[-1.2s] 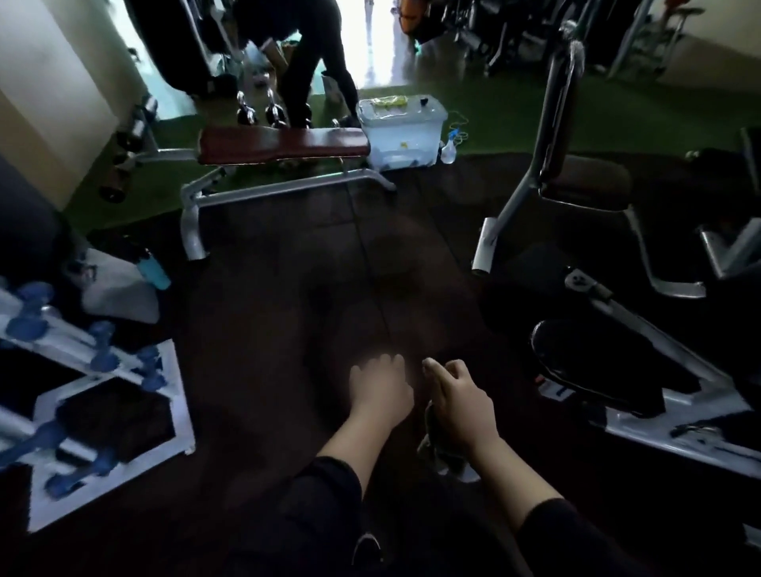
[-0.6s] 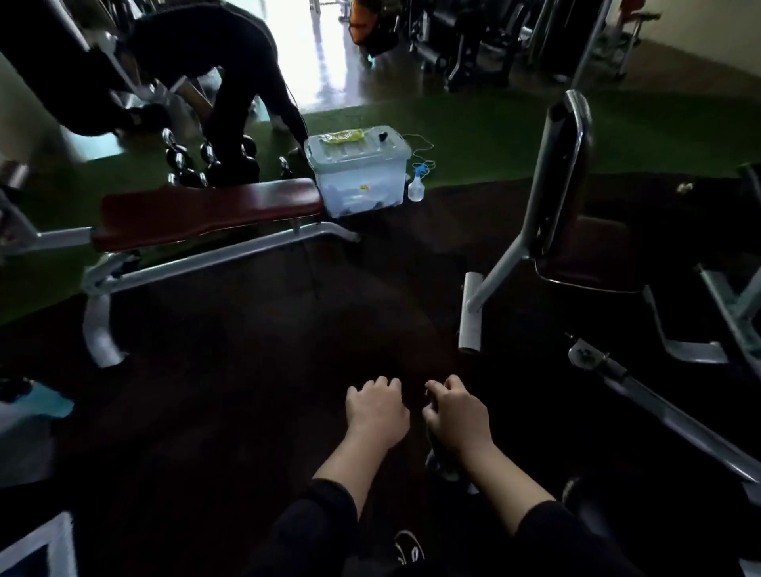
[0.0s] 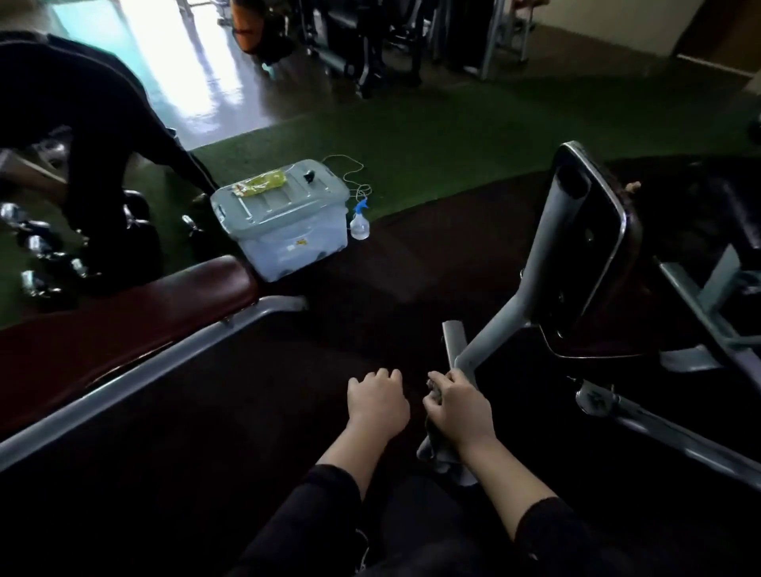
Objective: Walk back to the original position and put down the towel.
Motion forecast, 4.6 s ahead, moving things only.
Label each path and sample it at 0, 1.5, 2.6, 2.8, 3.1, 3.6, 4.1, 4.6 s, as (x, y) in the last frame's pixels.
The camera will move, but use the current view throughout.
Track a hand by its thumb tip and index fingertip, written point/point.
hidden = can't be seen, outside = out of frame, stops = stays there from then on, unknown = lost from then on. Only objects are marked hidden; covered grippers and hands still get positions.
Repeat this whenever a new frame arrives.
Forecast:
gray towel: (445, 454) (501, 114) (603, 48) (629, 46) (674, 36) (725, 27) outside outside
left hand: (405, 393)/(396, 372) (498, 94)/(500, 96) (602, 35)/(603, 37) (628, 33)/(630, 36) (672, 24)/(672, 26) (724, 18)/(723, 21) outside outside
right hand: (430, 392)/(429, 379) (512, 96)/(513, 97) (614, 36)/(615, 38) (639, 34)/(641, 35) (683, 25)/(685, 27) (736, 18)/(736, 21) outside outside

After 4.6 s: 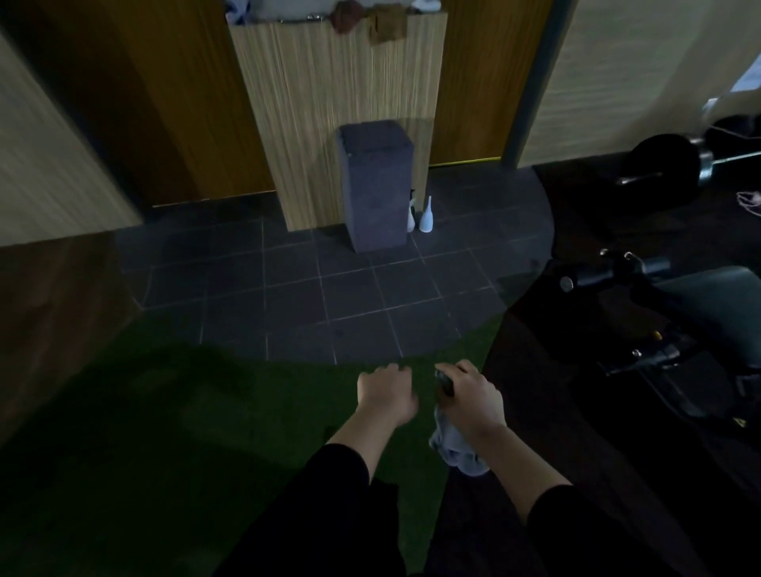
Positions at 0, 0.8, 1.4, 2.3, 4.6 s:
gray towel: (457, 445) (417, 199) (402, 124) (382, 89) (379, 136)
left hand: (412, 392)/(403, 379) (401, 177)/(397, 177) (393, 114)/(390, 116) (379, 84)/(380, 84) (370, 137)/(369, 137)
right hand: (439, 382)/(435, 366) (408, 179)/(405, 171) (394, 118)/(398, 116) (384, 79)/(386, 80) (390, 132)/(389, 133)

